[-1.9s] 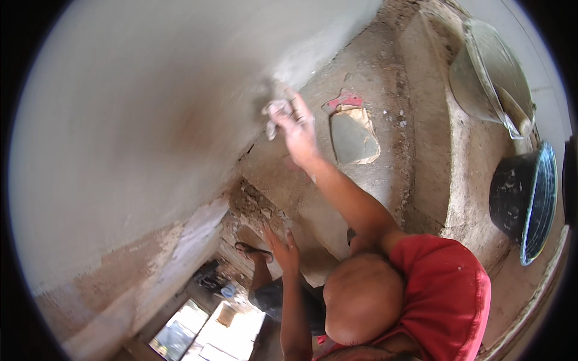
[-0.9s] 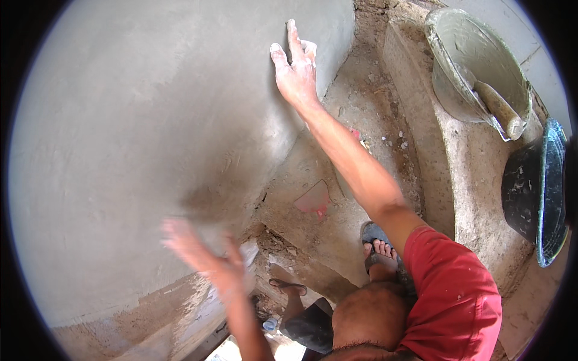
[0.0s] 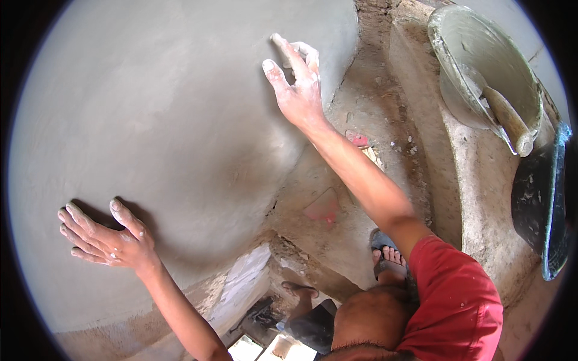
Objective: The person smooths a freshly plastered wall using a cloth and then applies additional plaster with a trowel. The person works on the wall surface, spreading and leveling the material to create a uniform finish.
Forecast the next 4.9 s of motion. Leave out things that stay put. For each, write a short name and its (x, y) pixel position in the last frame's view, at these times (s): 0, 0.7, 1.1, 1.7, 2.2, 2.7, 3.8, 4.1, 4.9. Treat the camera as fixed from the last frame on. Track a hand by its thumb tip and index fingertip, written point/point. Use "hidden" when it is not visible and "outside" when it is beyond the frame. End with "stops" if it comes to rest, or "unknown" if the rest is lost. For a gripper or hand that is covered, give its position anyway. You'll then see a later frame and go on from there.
folded tan cement-bag paper pad: (368, 162) (368, 162) (368, 162) (368, 162) (368, 162) (368, 162) (225, 100) (254, 90) (306, 55)
left hand: (111, 199)/(69, 203) (111, 200)/(69, 202) (111, 199)/(69, 202) (111, 200)/(69, 202) (111, 199)/(69, 203) (113, 194)/(68, 196) (93, 202)/(45, 206) (96, 200)/(48, 199) unknown
right hand: (263, 69)/(275, 41) (275, 65)/(292, 42) (272, 61)/(283, 44) (249, 81)/(264, 47) (248, 78)/(260, 46) (356, 168)/(376, 156) (248, 99)/(237, 68) (258, 89)/(260, 53) (282, 66)/(301, 40)

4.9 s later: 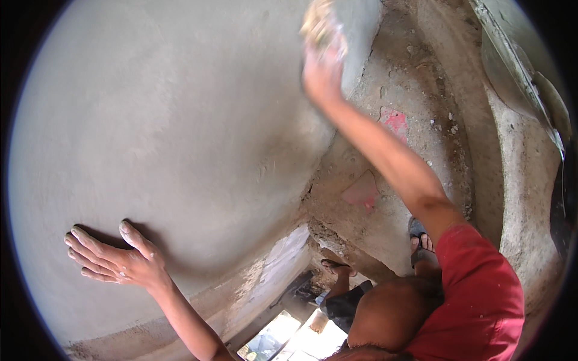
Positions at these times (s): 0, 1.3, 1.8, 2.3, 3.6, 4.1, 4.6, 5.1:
folded tan cement-bag paper pad: (322, 29) (343, 74) (349, 95) (403, 172) (416, 184) stops
wooden-handled steel trowel: (538, 79) (538, 79) (538, 79) (538, 79) hidden (379, 126) (365, 146) (402, 131)
right hand: (298, 43)/(315, 11) (322, 82)/(338, 78) (335, 97)/(333, 104) (408, 152)/(416, 144) unknown

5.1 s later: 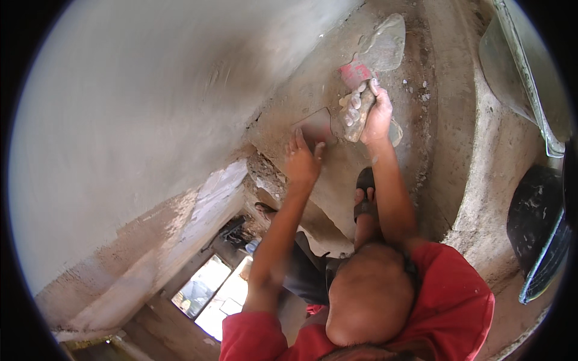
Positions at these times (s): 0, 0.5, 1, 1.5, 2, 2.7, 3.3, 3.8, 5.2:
wooden-handled steel trowel: (373, 79) (367, 80) (362, 81) (362, 80) (343, 92) (328, 89) (308, 106) (331, 85) (332, 48)
dull red plastic scraper: (315, 127) (315, 127) (313, 130) (314, 130) (294, 121) (287, 103) (246, 69) (261, 122) (271, 148)
left hand: (324, 147)/(295, 130) (332, 139)/(300, 145) (338, 138)/(301, 141) (336, 140)/(299, 140) (292, 137)/(288, 128) (290, 140)/(295, 106) (260, 118)/(247, 81) (255, 152)/(245, 140) (265, 178)/(258, 168)
right hand: (374, 81)/(361, 89) (368, 83)/(357, 93) (361, 84)/(350, 95) (360, 84)/(350, 94) (341, 99)/(332, 103) (332, 98)/(324, 116) (314, 118)/(320, 121) (335, 85)/(328, 98) (335, 44)/(329, 56)

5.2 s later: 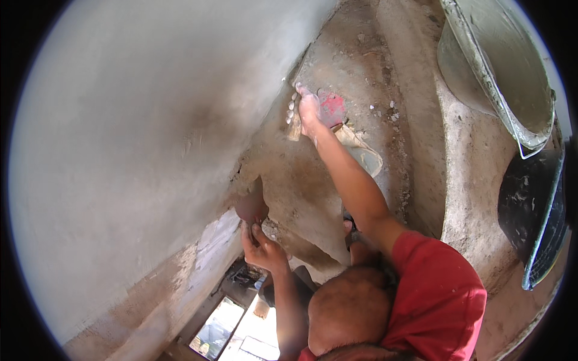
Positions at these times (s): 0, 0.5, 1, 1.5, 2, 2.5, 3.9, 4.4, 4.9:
wooden-handled steel trowel: (297, 87) (289, 85) (281, 88) (286, 82) (300, 59) (310, 47) (372, 62) (376, 94) (348, 99)
dull red plastic scraper: (252, 205) (253, 207) (256, 206) (258, 205) (261, 203) (263, 201) (266, 215) (261, 223) (272, 218)
left hand: (255, 228)/(246, 220) (255, 230)/(247, 220) (257, 231)/(250, 222) (259, 230)/(251, 220) (261, 227)/(253, 217) (264, 227)/(255, 216) (269, 236)/(259, 229) (266, 244)/(256, 237) (273, 240)/(265, 231)
right hand: (298, 84)/(295, 97) (291, 82)/(285, 94) (282, 86)/(276, 99) (287, 78)/(283, 92) (298, 59)/(293, 71) (310, 46)/(303, 57) (357, 78)/(369, 70) (366, 109)/(379, 98) (336, 107)/(348, 113)

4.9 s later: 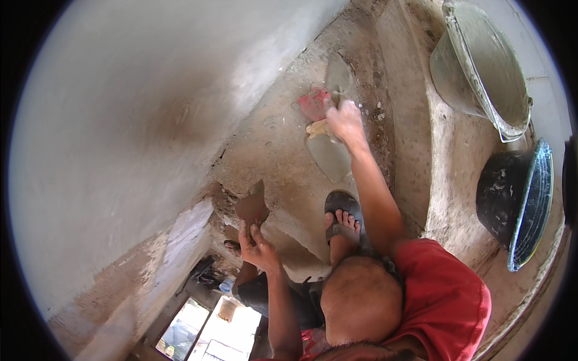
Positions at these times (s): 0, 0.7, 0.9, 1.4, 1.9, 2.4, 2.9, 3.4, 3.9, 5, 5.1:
wooden-handled steel trowel: (340, 96) (316, 92) (307, 88) (310, 81) (307, 84) (301, 87) (303, 87) (302, 103) (325, 100) (336, 95) (343, 94)
right hand: (328, 100)/(337, 109) (303, 97)/(313, 102) (294, 93)/(304, 103) (301, 83)/(308, 90) (296, 86)/(304, 92) (293, 88)/(302, 94) (292, 90)/(300, 98) (300, 114)/(310, 116) (315, 110)/(324, 109) (330, 113)/(343, 102) (336, 114)/(348, 104)

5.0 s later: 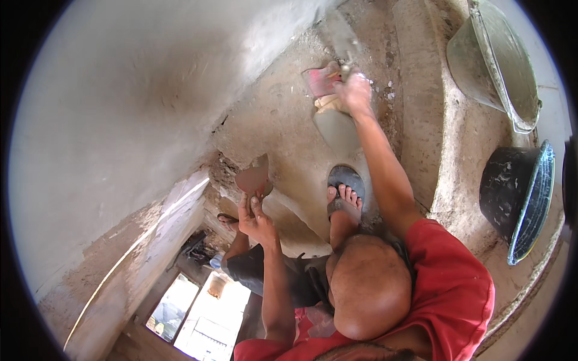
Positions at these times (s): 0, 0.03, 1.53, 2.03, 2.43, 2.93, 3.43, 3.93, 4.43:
wooden-handled steel trowel: (347, 67) (354, 67) (379, 71) (367, 84) (316, 135) (306, 154) (279, 158) (305, 147) (276, 145)
dull red plastic scraper: (254, 178) (254, 178) (251, 161) (251, 180) (245, 189) (237, 197) (236, 202) (232, 205) (230, 206)
bright red plaster-stained scraper: (322, 80) (326, 80) (406, 94) (399, 91) stops
left hand: (252, 200)/(245, 191) (253, 200)/(245, 192) (250, 187)/(245, 178) (251, 198)/(246, 191) (247, 205)/(242, 199) (241, 214)/(235, 208) (239, 217)/(233, 211) (237, 219)/(231, 213) (234, 218)/(227, 213)
right hand: (340, 84)/(353, 75) (346, 85)/(358, 77) (371, 78)/(384, 76) (354, 99)/(370, 93) (319, 146)/(327, 135) (304, 172)/(313, 159) (285, 176)/(290, 160) (299, 183)/(305, 162) (274, 175)/(279, 158)

